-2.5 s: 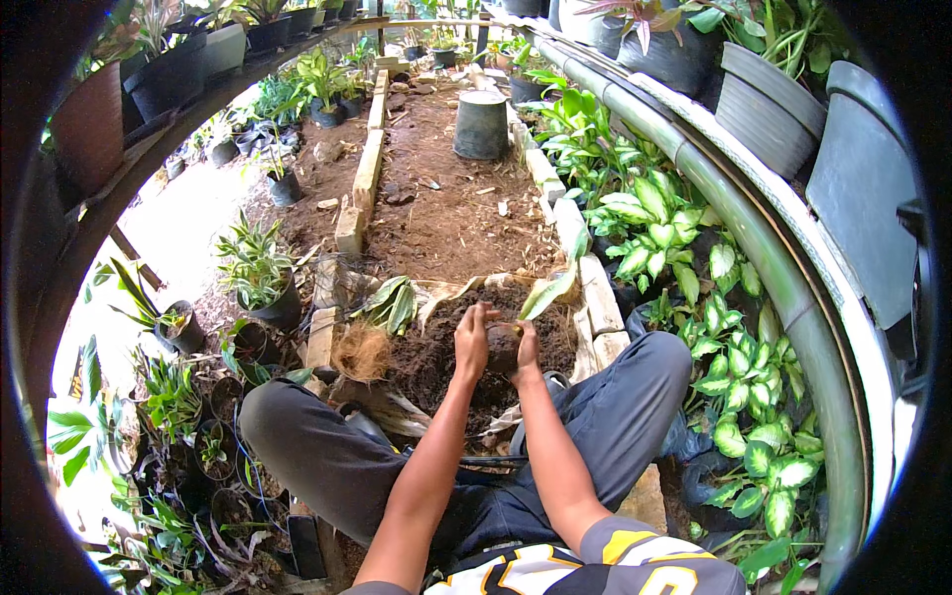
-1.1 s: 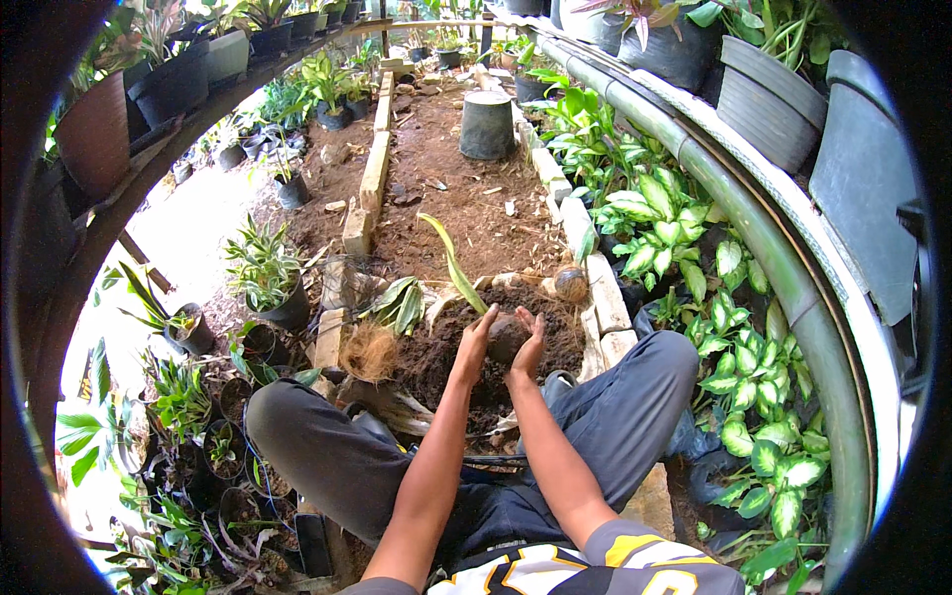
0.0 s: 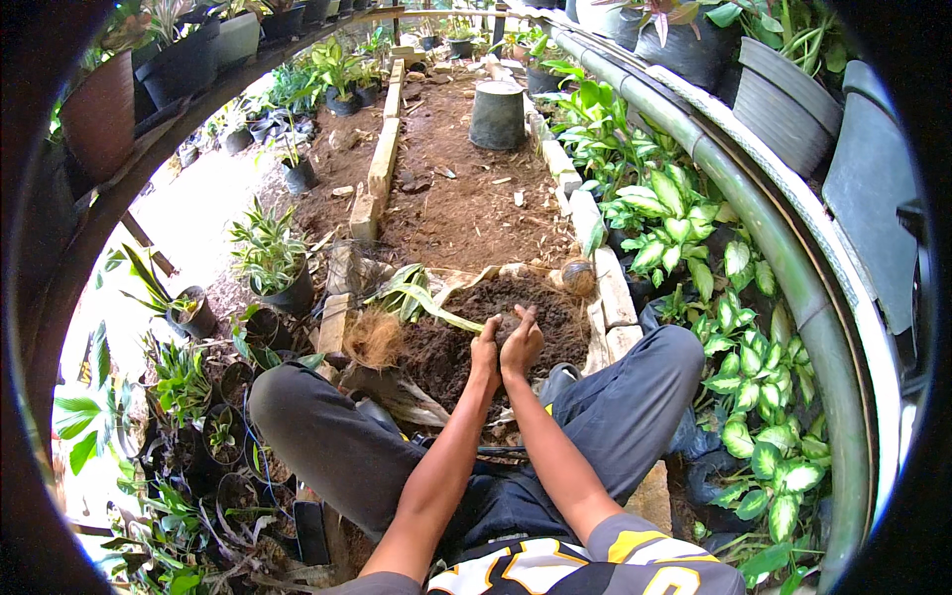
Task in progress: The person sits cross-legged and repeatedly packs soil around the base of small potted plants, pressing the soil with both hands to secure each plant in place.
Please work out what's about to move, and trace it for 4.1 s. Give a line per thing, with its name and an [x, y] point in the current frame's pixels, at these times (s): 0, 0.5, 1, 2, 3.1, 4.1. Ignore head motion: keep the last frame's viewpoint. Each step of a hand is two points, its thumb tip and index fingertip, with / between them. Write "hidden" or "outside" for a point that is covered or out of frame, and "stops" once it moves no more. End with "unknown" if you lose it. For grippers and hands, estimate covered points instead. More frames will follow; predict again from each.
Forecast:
soil ball with snake plant leaf: [504, 330] [464, 311] [430, 303] [445, 311] stops
left hand: [494, 317]/[504, 321] [441, 288]/[457, 284] [405, 285]/[420, 280] [419, 291]/[435, 289] [424, 286]/[447, 277] [420, 286]/[444, 277]
right hand: [533, 309]/[517, 310] [529, 292]/[514, 286] [470, 384]/[488, 372] [477, 406]/[464, 392] [490, 401]/[487, 398] [517, 340]/[507, 338]

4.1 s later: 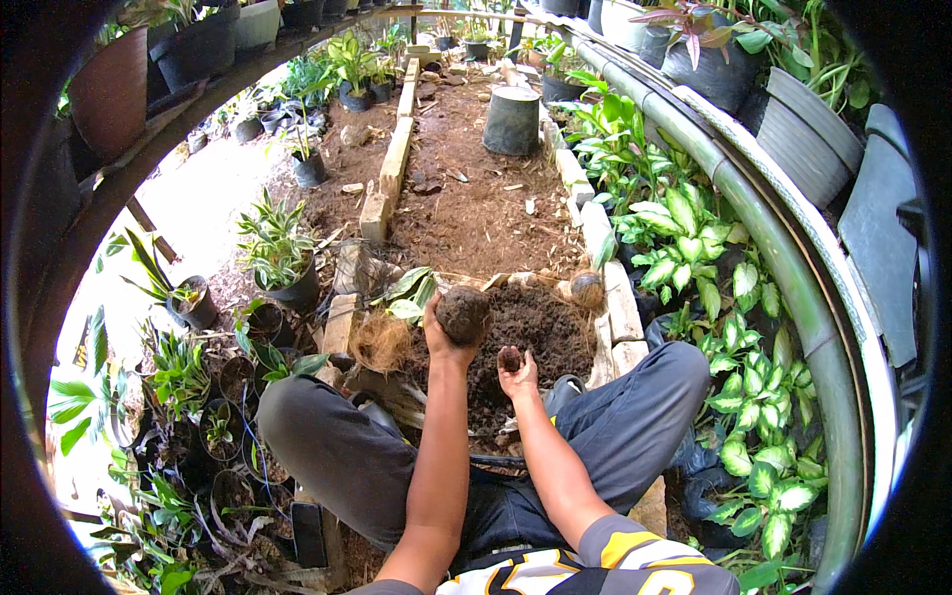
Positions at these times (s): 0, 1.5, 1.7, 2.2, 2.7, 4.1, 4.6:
soil ball with snake plant leaf: [461, 315] [481, 327] [482, 327] [492, 336] [469, 322] [503, 324] [525, 325]
left hand: [434, 293]/[458, 284] [458, 304]/[479, 301] [459, 304]/[483, 302] [478, 306]/[500, 308] [448, 301]/[469, 295] [479, 301]/[500, 297] [512, 304]/[528, 305]
right hand: [524, 349]/[514, 347] [526, 323]/[522, 321] [527, 320]/[523, 317] [536, 314]/[529, 307] [543, 316]/[533, 310] [566, 296]/[549, 284] [564, 301]/[540, 299]

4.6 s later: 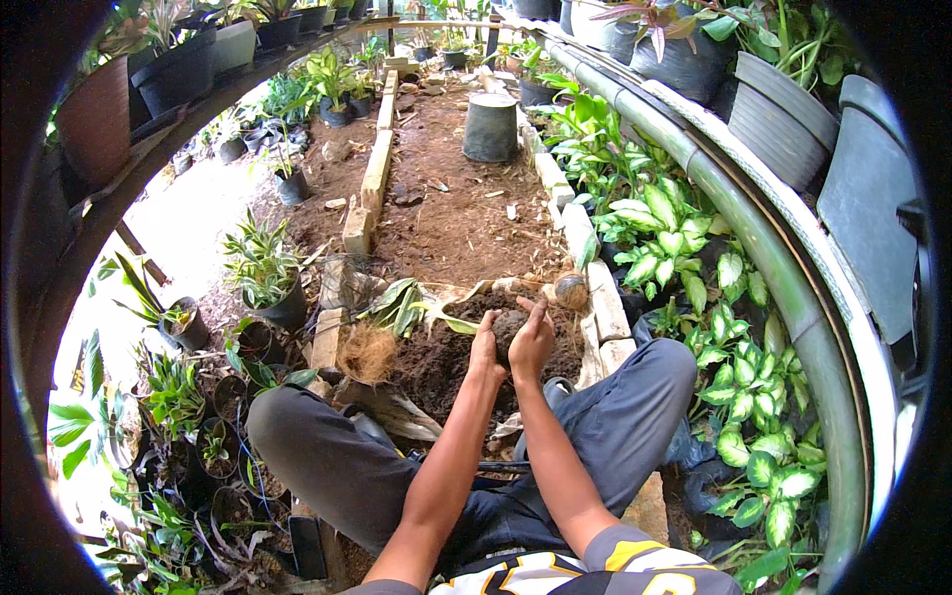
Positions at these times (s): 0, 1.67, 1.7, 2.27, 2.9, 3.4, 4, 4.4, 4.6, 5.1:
soil ball with snake plant leaf: [507, 330] [516, 346] [516, 347] [521, 349] [519, 350] [516, 346] [515, 346] [523, 343] [525, 340] [516, 349]
left hand: [493, 310]/[509, 310] [537, 355]/[538, 333] [537, 355]/[537, 334] [537, 354]/[538, 334] [529, 353]/[537, 335] [526, 348]/[530, 329] [523, 349]/[529, 336] [539, 346]/[537, 331] [544, 339]/[538, 330] [525, 351]/[527, 337]
right hand: [543, 304]/[521, 303] [525, 337]/[514, 326] [525, 338]/[515, 326] [542, 330]/[523, 320] [530, 327]/[522, 329] [531, 317]/[521, 322] [529, 321]/[520, 323] [541, 318]/[528, 322] [545, 317]/[533, 321] [532, 322]/[517, 324]

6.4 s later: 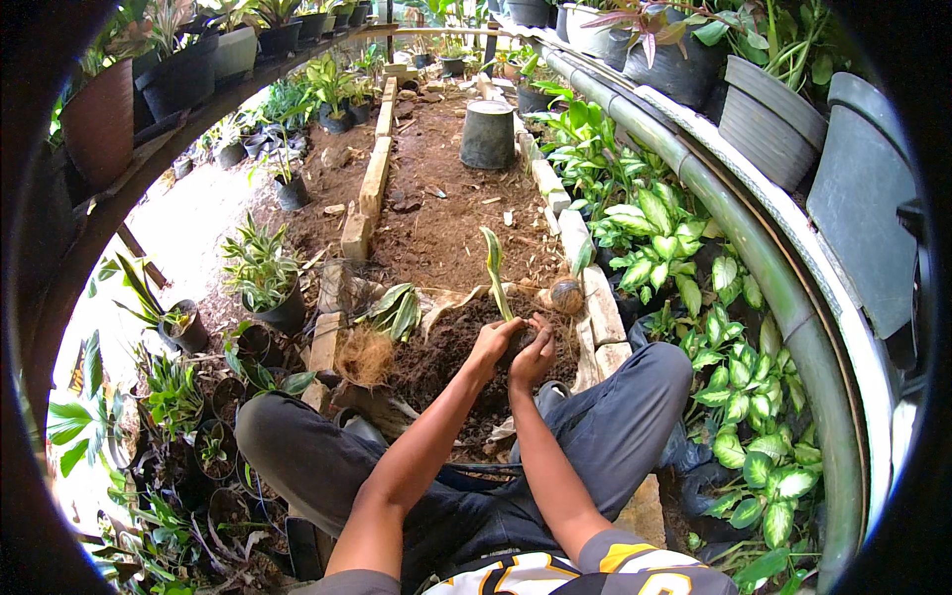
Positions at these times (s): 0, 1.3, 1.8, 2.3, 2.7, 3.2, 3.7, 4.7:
left hand: [518, 320]/[523, 326] [510, 320]/[506, 316] [539, 336]/[532, 305] [537, 340]/[541, 327] [525, 352]/[536, 310] [527, 329]/[530, 311] [498, 315]/[507, 323] [454, 309]/[481, 315]
right hand: [546, 325]/[534, 314] [522, 326]/[507, 324] [536, 324]/[520, 320] [518, 341]/[515, 329] [533, 322]/[515, 320] [539, 321]/[519, 320] [521, 325]/[506, 325] [524, 321]/[509, 318]

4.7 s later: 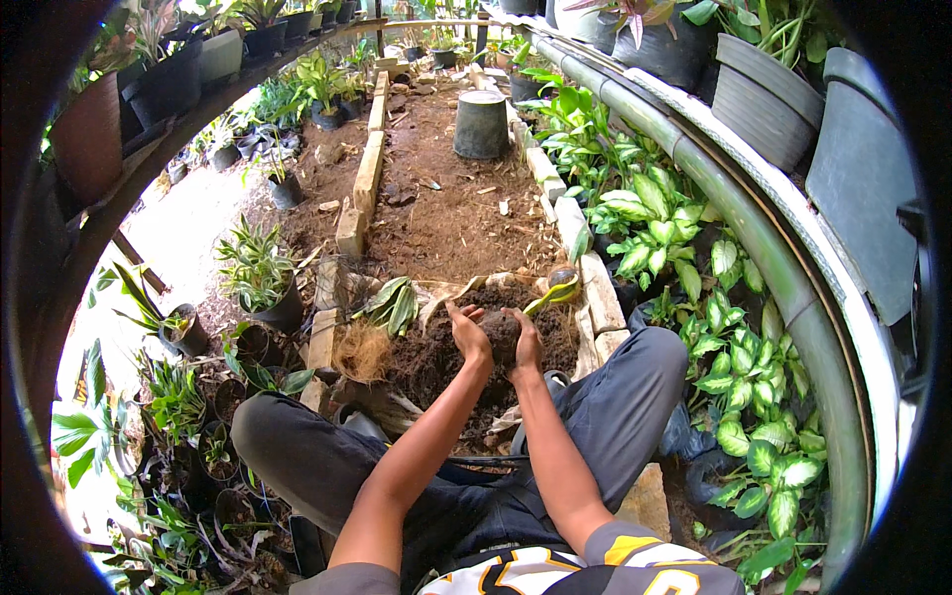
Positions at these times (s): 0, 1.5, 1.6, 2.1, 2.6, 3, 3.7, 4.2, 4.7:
soil ball with snake plant leaf: [500, 335] [496, 319] [507, 324] [511, 324] [465, 330] [439, 326] [404, 321] stops
left hand: [448, 301]/[477, 306] [475, 299]/[495, 292] [484, 299]/[500, 300] [523, 294]/[512, 304] [437, 313]/[457, 302] [410, 310]/[429, 296] [375, 312]/[389, 294] [375, 315]/[396, 294] [376, 315]/[398, 294]
right hand: [519, 311]/[505, 308] [534, 312]/[524, 299] [542, 312]/[523, 304] [539, 308]/[530, 296] [537, 298]/[512, 282] [512, 315]/[504, 320] [468, 389]/[472, 362] [474, 403]/[472, 374] [462, 409]/[474, 381]

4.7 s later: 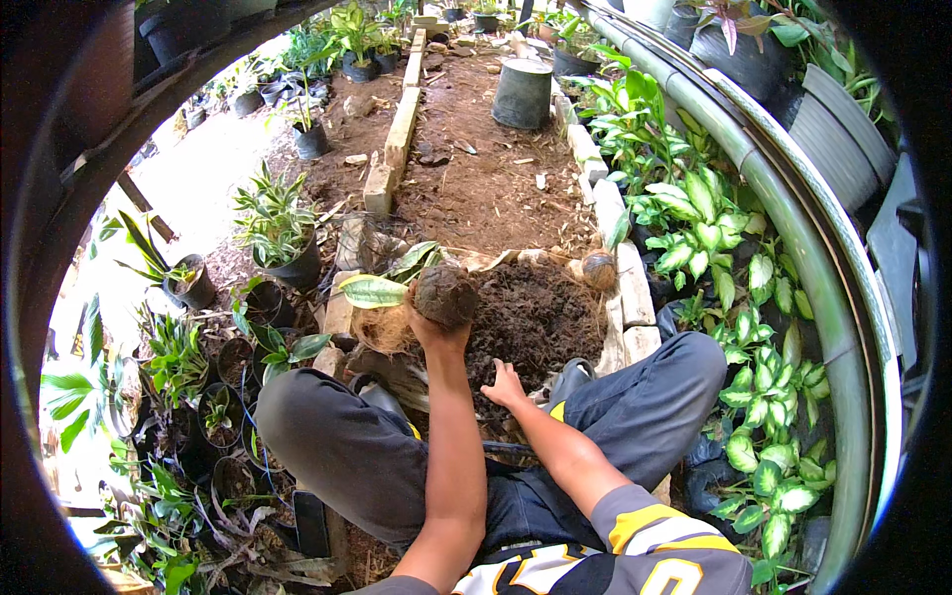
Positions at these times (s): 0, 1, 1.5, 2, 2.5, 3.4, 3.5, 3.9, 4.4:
soil ball with snake plant leaf: [445, 296] [453, 298] [453, 297] [454, 295] [477, 302] [523, 309] [516, 309] [498, 296] [507, 301]
left hand: [411, 284]/[436, 264] [421, 284]/[444, 268] [421, 284]/[446, 268] [423, 284]/[446, 266] [452, 281]/[474, 271] [498, 275]/[519, 284] [481, 275]/[514, 276] [470, 281]/[493, 268] [478, 283]/[499, 274]
right hand: [482, 388]/[496, 359] [505, 352]/[517, 353] [504, 346]/[506, 351] [532, 342]/[519, 342] [538, 313]/[528, 306] [551, 299]/[538, 291] [547, 299]/[535, 289] [565, 294]/[554, 287] [570, 286]/[554, 279]

